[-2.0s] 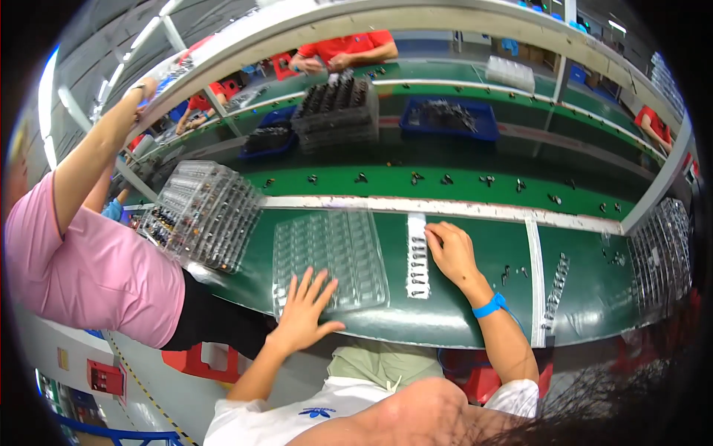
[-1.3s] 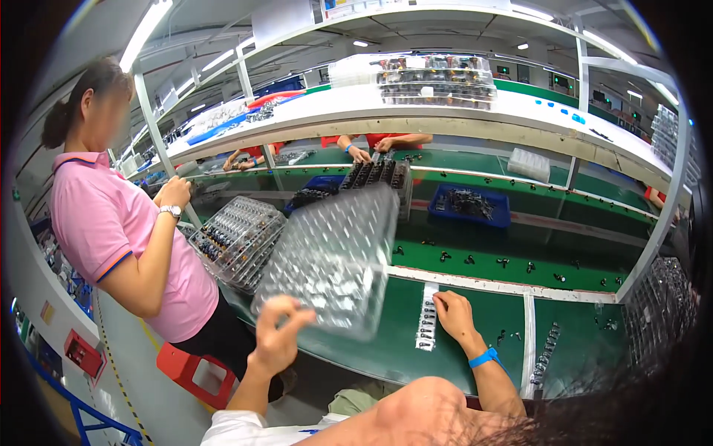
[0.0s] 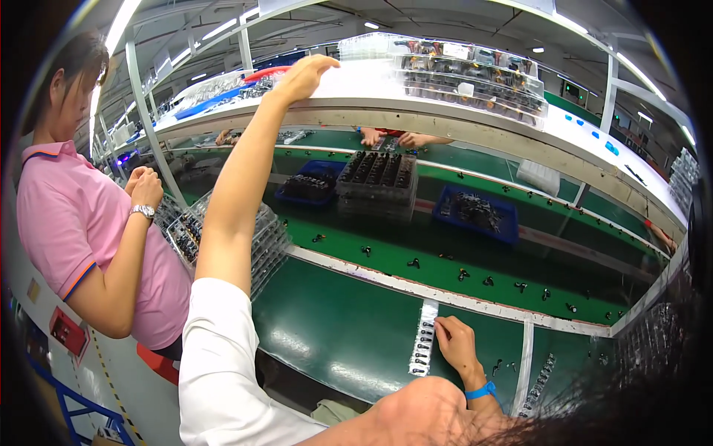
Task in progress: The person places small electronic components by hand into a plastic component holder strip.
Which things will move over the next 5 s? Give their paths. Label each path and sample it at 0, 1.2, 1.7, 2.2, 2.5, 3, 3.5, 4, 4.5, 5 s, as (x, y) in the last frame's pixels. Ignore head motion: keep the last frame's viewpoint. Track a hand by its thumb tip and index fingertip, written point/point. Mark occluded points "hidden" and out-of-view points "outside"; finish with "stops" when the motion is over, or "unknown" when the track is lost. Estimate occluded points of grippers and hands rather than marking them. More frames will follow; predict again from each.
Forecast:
clear tray partly filled with earbud components: (197, 226) (214, 223) (268, 237) (344, 315) (330, 324) (339, 311) (349, 314) (351, 311) (349, 312) (335, 330)
left hand: (330, 66)/(336, 63) (233, 230)/(235, 221) (291, 289)/(304, 276) (318, 356)/(331, 351) (275, 338)/(283, 337) (357, 356)/(364, 320) (328, 370)/(317, 360) (351, 330)/(351, 322) (361, 317)/(370, 300) (332, 330)/(322, 309)

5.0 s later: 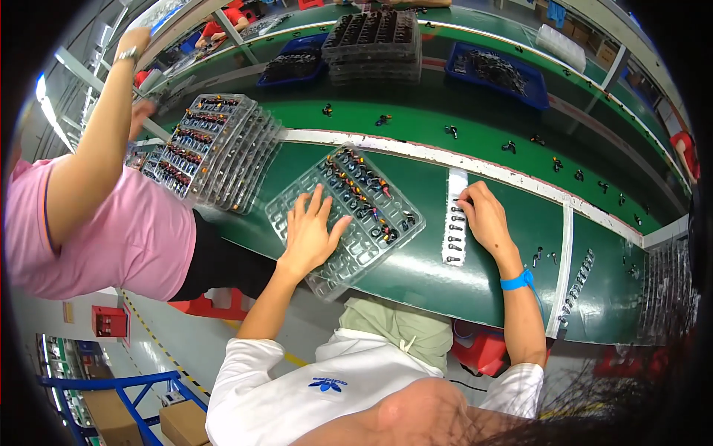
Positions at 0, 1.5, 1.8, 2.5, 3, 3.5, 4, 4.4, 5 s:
clear tray partly filled with earbud components: (345, 220) (346, 204) stops
black earbud assembly with wires: hidden (391, 184) (391, 184) (390, 174) (391, 176) (428, 189) (438, 214) (442, 208) (442, 208)
small black earbud cover: hidden (465, 194) (464, 194) (462, 195) (460, 196) (464, 194) (450, 210) stops
left hand: (344, 219)/(329, 196) (385, 182)/(389, 173) (379, 182)/(385, 167) (379, 175)/(381, 165) (383, 171)/(380, 161) (420, 179)/(428, 172) (431, 206)/(440, 197) (433, 209)/(443, 196) (434, 217)/(443, 202)

